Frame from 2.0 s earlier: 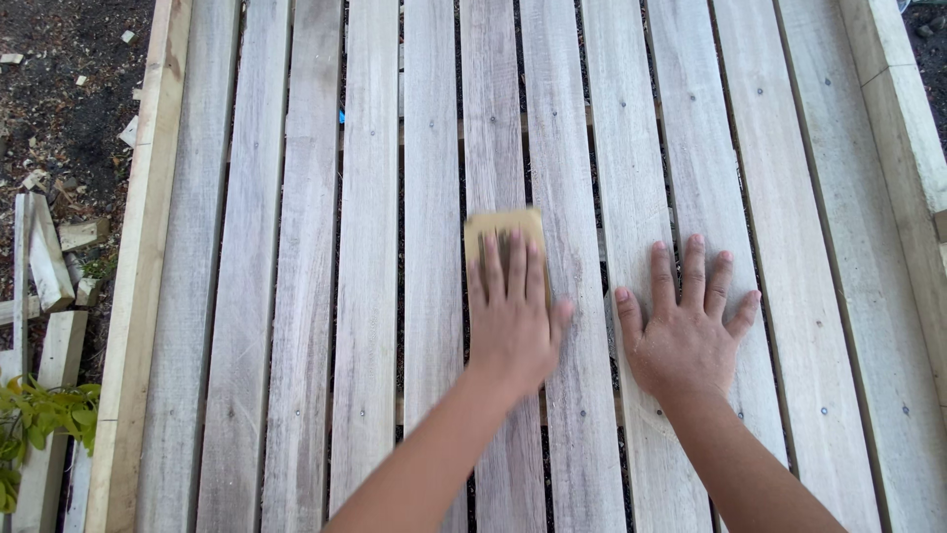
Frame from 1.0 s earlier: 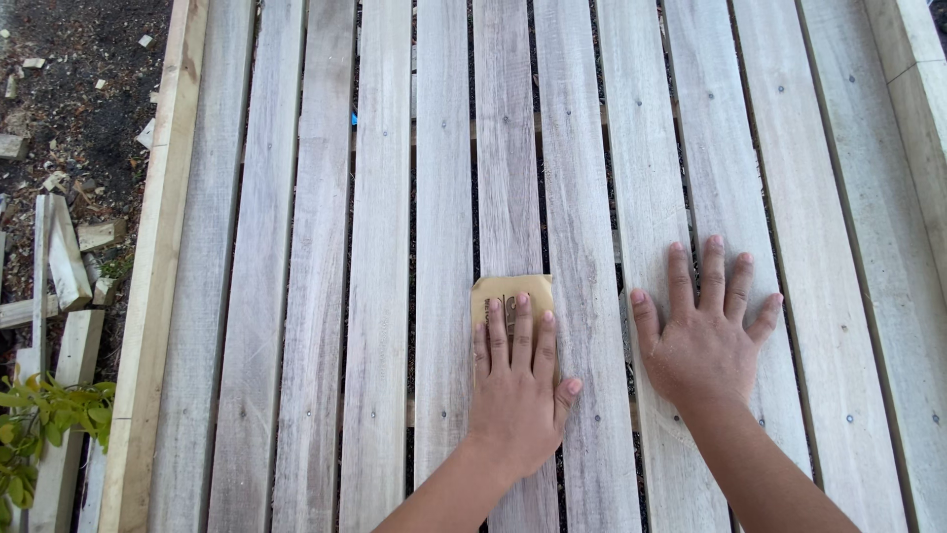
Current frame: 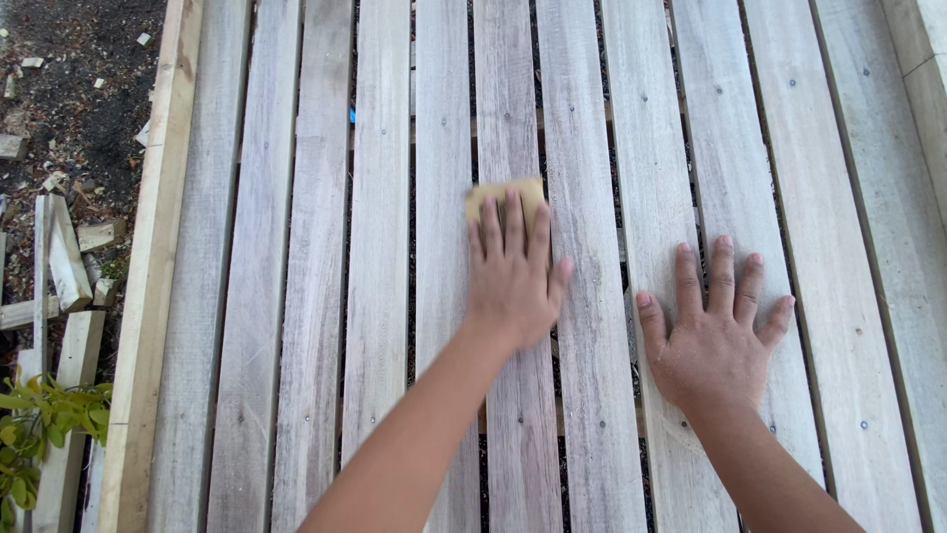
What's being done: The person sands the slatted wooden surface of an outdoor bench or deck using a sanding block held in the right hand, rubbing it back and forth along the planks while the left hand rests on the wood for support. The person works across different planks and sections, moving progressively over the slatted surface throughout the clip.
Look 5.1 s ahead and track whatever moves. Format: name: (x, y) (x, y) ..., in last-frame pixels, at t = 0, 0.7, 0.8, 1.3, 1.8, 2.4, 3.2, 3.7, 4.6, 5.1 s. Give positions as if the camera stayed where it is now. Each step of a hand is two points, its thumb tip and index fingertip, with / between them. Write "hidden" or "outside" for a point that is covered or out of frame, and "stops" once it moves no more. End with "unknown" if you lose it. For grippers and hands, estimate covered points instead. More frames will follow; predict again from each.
tan and black sanding pad: (507, 234) (514, 350) (511, 275) (511, 239) (500, 134) (510, 275) (515, 319) (513, 204) (513, 275) (509, 137)
left hand: (569, 253)/(540, 200) (574, 390)/(550, 325) (567, 304)/(542, 247) (567, 270)/(542, 216) (559, 149)/(531, 104) (573, 301)/(542, 238) (572, 347)/(543, 282) (570, 230)/(537, 180) (569, 302)/(538, 241) (555, 152)/(519, 111)

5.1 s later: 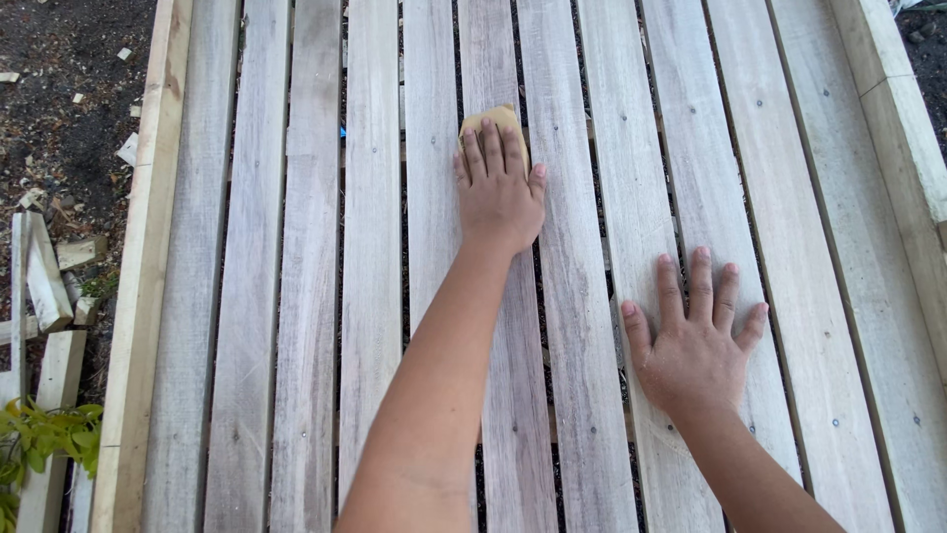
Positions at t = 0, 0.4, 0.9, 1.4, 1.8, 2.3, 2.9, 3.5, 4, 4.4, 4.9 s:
tan and black sanding pad: (496, 152) (510, 344) (498, 180) (500, 324) (558, 273) (588, 363) (589, 293) (579, 153) (597, 339) (578, 178) (593, 292)
left hand: (540, 167)/(505, 127) (558, 395)/(527, 331) (547, 198)/(516, 156) (475, 302)/(504, 307) (495, 295)/(532, 301) (464, 292)/(426, 252) stops
right hand: (628, 310)/(668, 259) (626, 302)/(665, 253) (628, 310)/(667, 259) (625, 318)/(661, 283) (557, 314)/(554, 293) (534, 404)/(555, 337) (539, 325)/(563, 265) (527, 179)/(555, 128) (539, 371)/(569, 300) (523, 203)/(554, 148) (531, 335)/(563, 259)

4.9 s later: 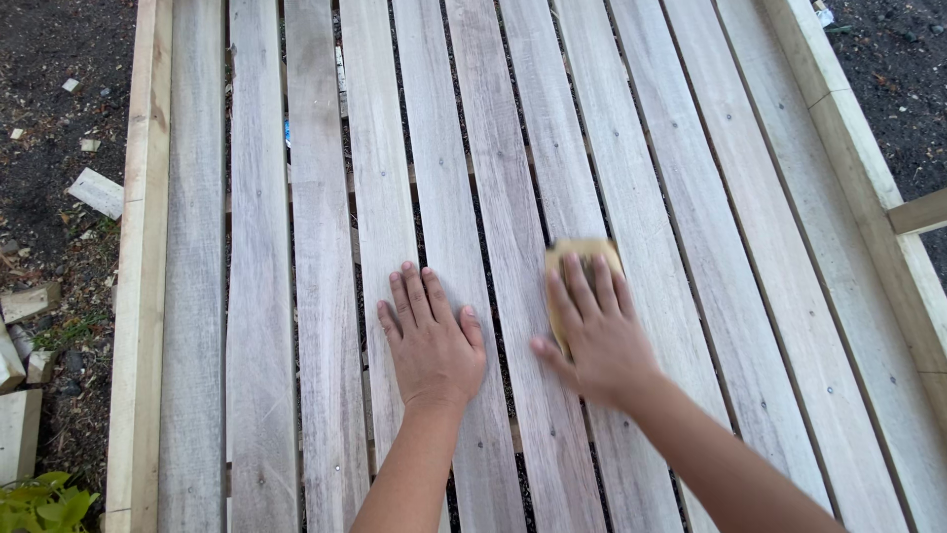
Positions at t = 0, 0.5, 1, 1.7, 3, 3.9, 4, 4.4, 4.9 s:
tan and black sanding pad: (586, 295) (584, 293) (567, 213) (597, 323) (569, 201) (570, 198) (583, 258) (578, 258) (591, 323)
right hand: (533, 340)/(555, 267) (543, 333)/(558, 273) (519, 238)/(543, 182) (553, 360)/(562, 297) (523, 227)/(542, 177) (527, 240)/(545, 189) (545, 304)/(556, 247) (538, 300)/(557, 237) (553, 363)/(566, 298)

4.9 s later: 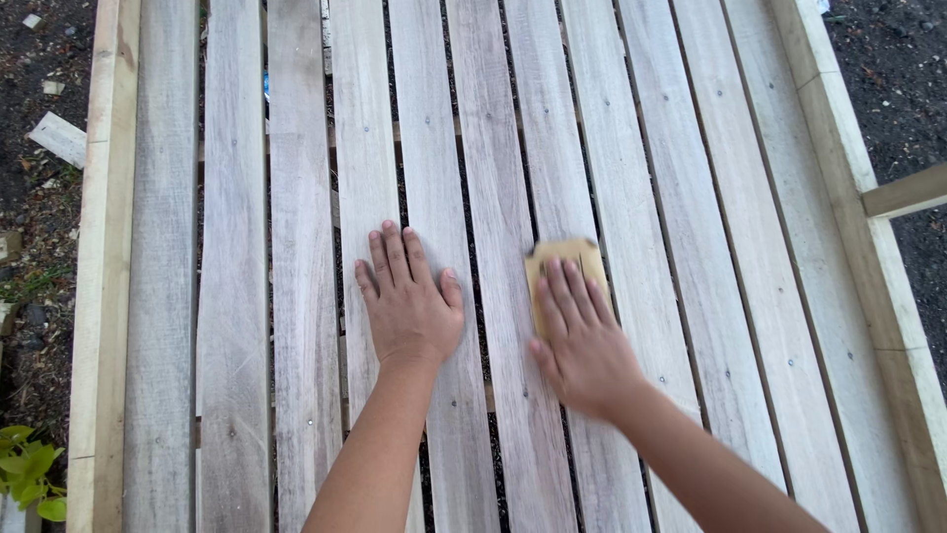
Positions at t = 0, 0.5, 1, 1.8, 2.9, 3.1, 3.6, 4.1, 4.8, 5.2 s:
tan and black sanding pad: (570, 298) (559, 148) (589, 344) (576, 277) (581, 316) (561, 199) (574, 284) (556, 141) (583, 315) (555, 117)
right hand: (531, 335)/(547, 273) (514, 174)/(536, 122) (547, 386)/(562, 319) (530, 315)/(551, 254) (542, 377)/(560, 307) (516, 244)/(545, 184) (535, 333)/(548, 271) (511, 172)/(531, 121) (539, 351)/(553, 286) (510, 140)/(534, 94)

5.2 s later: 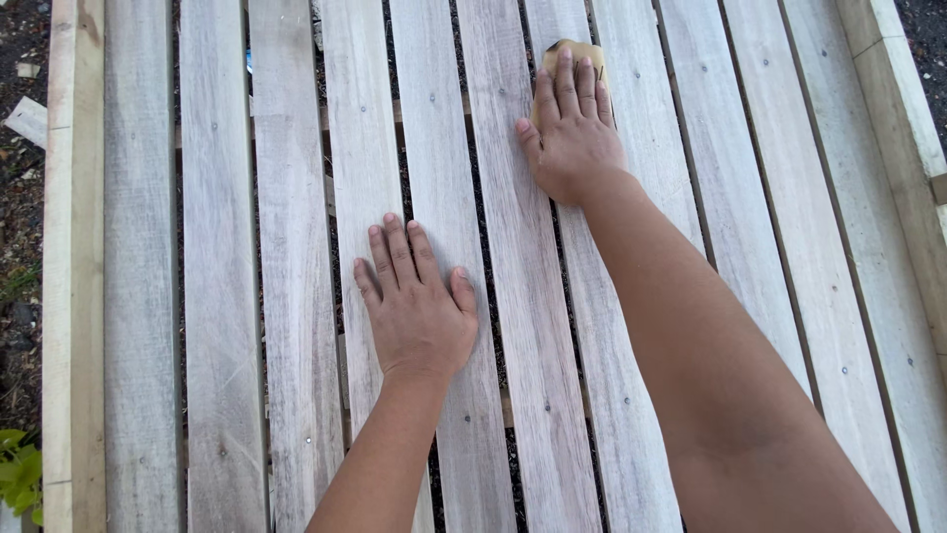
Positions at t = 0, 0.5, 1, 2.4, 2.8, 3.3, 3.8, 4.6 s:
tan and black sanding pad: (571, 90) (608, 347) (561, 106) (603, 328) (567, 87) (609, 365) (562, 90) (574, 141)
right hand: (521, 117)/(547, 65) (560, 390)/(571, 314) (512, 138)/(536, 83) (565, 371)/(572, 299) (521, 113)/(538, 63) (573, 416)/(579, 343) (515, 117)/(536, 64) (525, 177)/(545, 121)

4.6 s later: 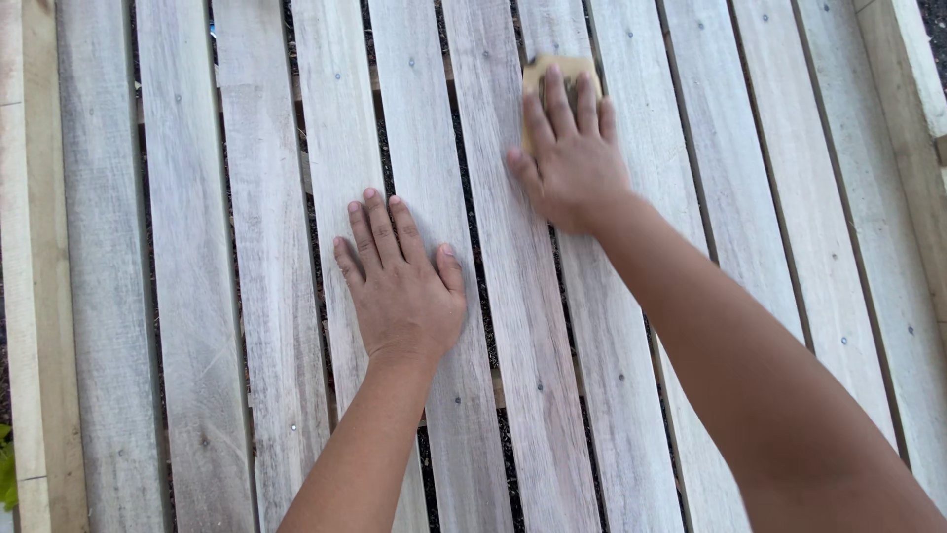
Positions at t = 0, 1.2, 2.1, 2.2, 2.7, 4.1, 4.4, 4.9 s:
tan and black sanding pad: (564, 110) (564, 112) (557, 71) (569, 165) (566, 156) (626, 92) (626, 185) (619, 134)
left hand: (439, 250)/(387, 202) (442, 249)/(391, 200) (442, 249)/(391, 200) (442, 247)/(391, 200) (475, 253)/(429, 191) (567, 242)/(531, 182) (540, 241)/(516, 192) (529, 238)/(490, 190)
right hand: (513, 149)/(533, 89) (515, 151)/(534, 90) (509, 112)/(528, 54) (525, 207)/(537, 142) (520, 194)/(536, 130) (576, 124)/(591, 65) (578, 224)/(585, 158) (573, 168)/(586, 109)

